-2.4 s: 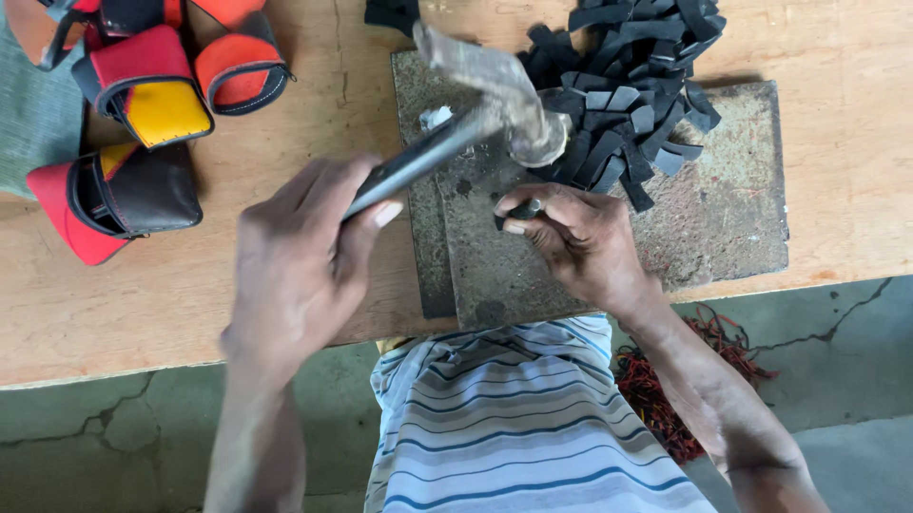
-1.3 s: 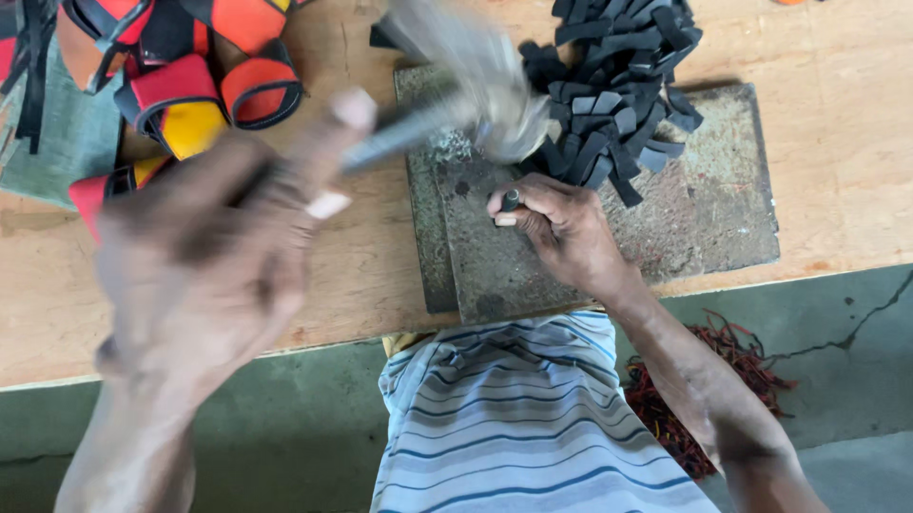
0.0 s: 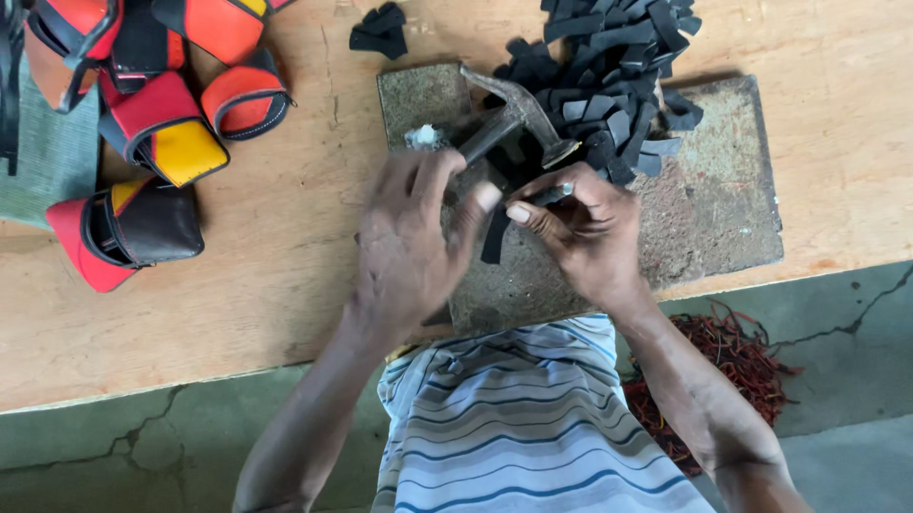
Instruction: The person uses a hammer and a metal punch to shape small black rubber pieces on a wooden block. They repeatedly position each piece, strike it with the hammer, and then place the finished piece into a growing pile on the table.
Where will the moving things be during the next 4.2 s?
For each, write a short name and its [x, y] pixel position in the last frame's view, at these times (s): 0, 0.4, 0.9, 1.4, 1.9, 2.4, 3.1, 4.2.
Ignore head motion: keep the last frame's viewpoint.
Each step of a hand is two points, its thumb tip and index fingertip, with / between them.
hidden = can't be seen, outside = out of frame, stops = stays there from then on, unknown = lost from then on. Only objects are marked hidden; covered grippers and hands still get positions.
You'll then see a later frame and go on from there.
metal hammer with dark handle: [474, 148] [463, 161] [463, 161] [463, 161] [463, 161] [463, 161] [455, 138] [426, 223]
slim metal punch: [546, 195] [575, 180] [589, 179] [524, 204] [518, 207] [507, 211] [505, 217] hidden
small black rubber strip: [495, 235] [516, 222] [515, 224] [489, 230] [489, 231] [485, 233] [483, 231] hidden
left hand: [487, 184]/[460, 156] [503, 231]/[513, 209] [512, 245]/[516, 183] [377, 178]/[379, 143] [344, 180]/[341, 142] [397, 182]/[384, 165] [427, 177]/[418, 177] [294, 248]/[318, 185]
right hand: [514, 211]/[527, 194] [555, 188]/[556, 176] [569, 189]/[573, 174] [499, 221]/[502, 205] [496, 224]/[493, 212] [504, 227]/[489, 214] [496, 233]/[483, 217] [506, 233]/[488, 223]

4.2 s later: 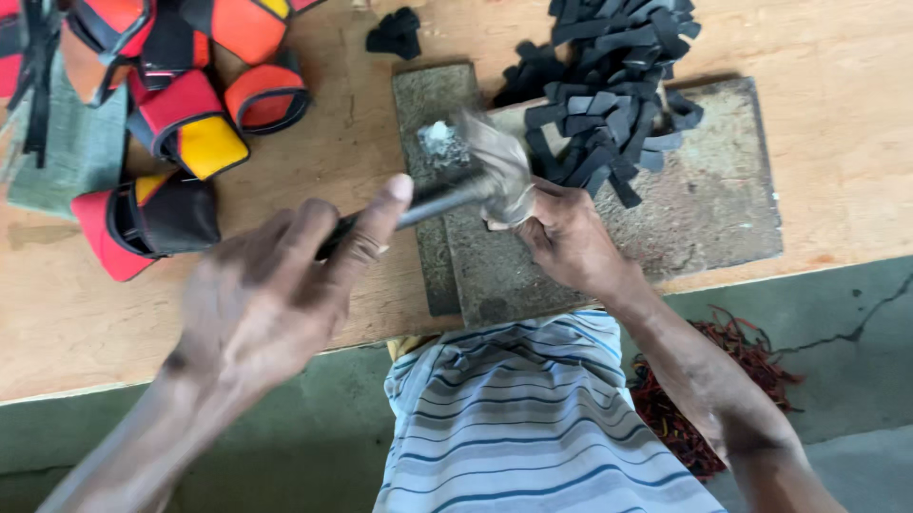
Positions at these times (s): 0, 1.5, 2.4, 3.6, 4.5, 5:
metal hammer with dark handle: [435, 202] [477, 164] stops
slim metal punch: hidden [601, 174] [599, 181] [601, 152] [531, 195] [525, 196]
small black rubber strip: hidden [531, 221] [418, 41] stops
small black rubber strip: hidden hidden hidden [531, 205] [496, 215] [494, 215]
left hand: [313, 219]/[338, 157] [511, 232]/[510, 169] [514, 144]/[519, 127] [523, 225]/[522, 157] [434, 197]/[427, 153] [451, 215]/[430, 168]
right hand: [510, 222]/[493, 212] [577, 179]/[599, 166] [579, 181]/[595, 174] [577, 159]/[586, 151] [512, 211]/[510, 195] [512, 213]/[507, 196]

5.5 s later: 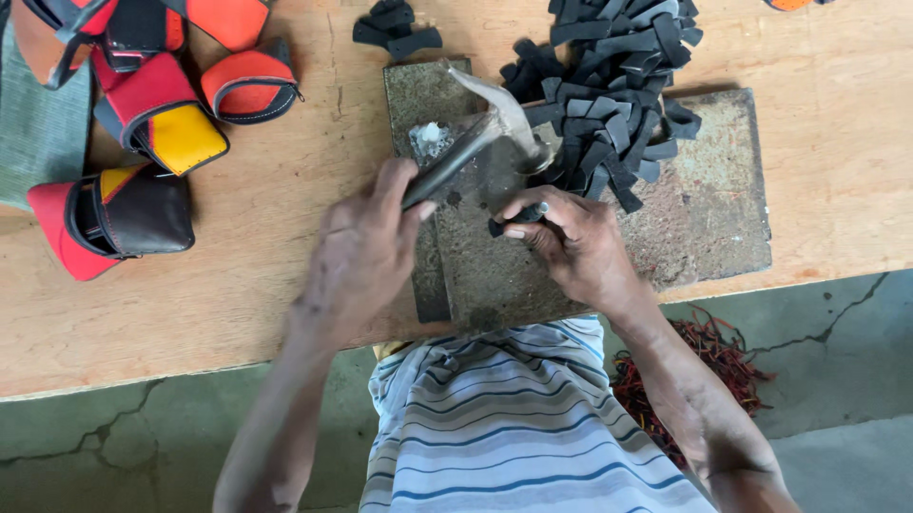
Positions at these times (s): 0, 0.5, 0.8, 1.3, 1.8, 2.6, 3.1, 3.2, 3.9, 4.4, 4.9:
metal hammer with dark handle: [459, 152] [414, 163] [406, 151] [456, 111] [477, 158] [472, 169] [472, 169] [472, 169] [472, 169] [476, 164] [448, 117]
slim metal punch: [526, 214] [519, 211] [512, 209] [520, 207] [580, 180] [601, 191] [641, 178] [632, 181] [579, 214] [558, 218] [556, 207]
small black rubber strip: [496, 227] [496, 227] [496, 227] [496, 228] [555, 244] [530, 216] [549, 232] [549, 241] [533, 232] [513, 228] [513, 228]
left hand: [428, 202]/[420, 164] [321, 222]/[360, 157] [323, 185]/[399, 109] [400, 184]/[412, 109] [465, 198]/[458, 151] [523, 230]/[533, 218] [542, 238]/[536, 231] [539, 234]/[531, 231] [521, 234]/[513, 229] [475, 200]/[452, 172] [430, 173]/[420, 98]
right hand: [513, 233]/[509, 210] [521, 225]/[502, 209] [513, 225]/[501, 205] [508, 226]/[499, 214] [592, 184]/[570, 177] [575, 198]/[584, 182] [617, 186]/[625, 174] [611, 190]/[616, 179] [555, 226]/[558, 212] [547, 229]/[545, 216] [541, 223]/[540, 212]

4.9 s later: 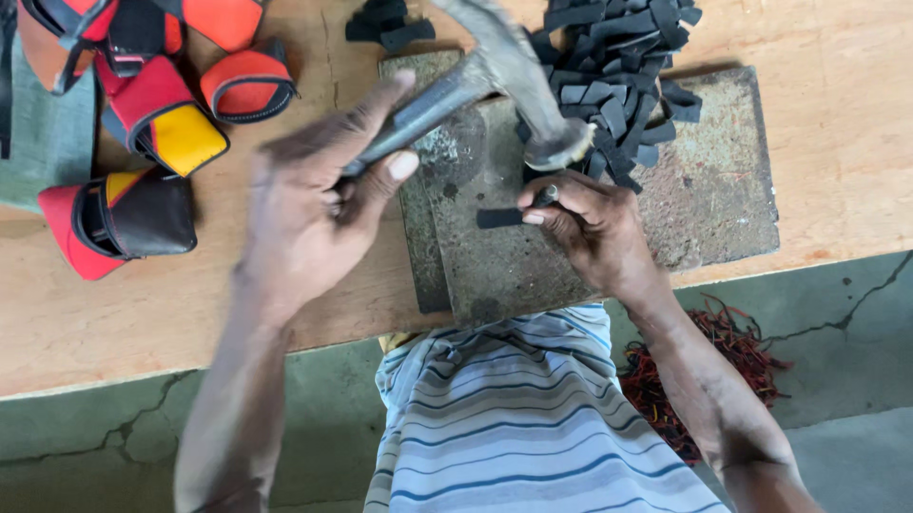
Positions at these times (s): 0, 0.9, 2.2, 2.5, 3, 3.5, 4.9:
metal hammer with dark handle: [425, 111] [481, 152] [465, 158] [465, 158] [465, 158] [465, 158] [459, 166]
slim metal punch: [544, 198] [567, 202] [614, 179] [558, 194] [543, 197] [540, 196] [528, 211]
small black rubber strip: [501, 218] [522, 229] [533, 217] [511, 213] [506, 214] [503, 217] hidden
left hand: [412, 167]/[397, 94] [473, 182]/[458, 150] [520, 236]/[520, 209] [509, 261]/[507, 196] [450, 240]/[411, 145] [446, 230]/[418, 148] [375, 210]/[435, 133]
right hand: [530, 215]/[528, 203] [563, 216]/[545, 206] [589, 193]/[593, 175] [529, 212]/[531, 194] [521, 215]/[519, 199] [520, 212]/[521, 201] [521, 228]/[514, 208]

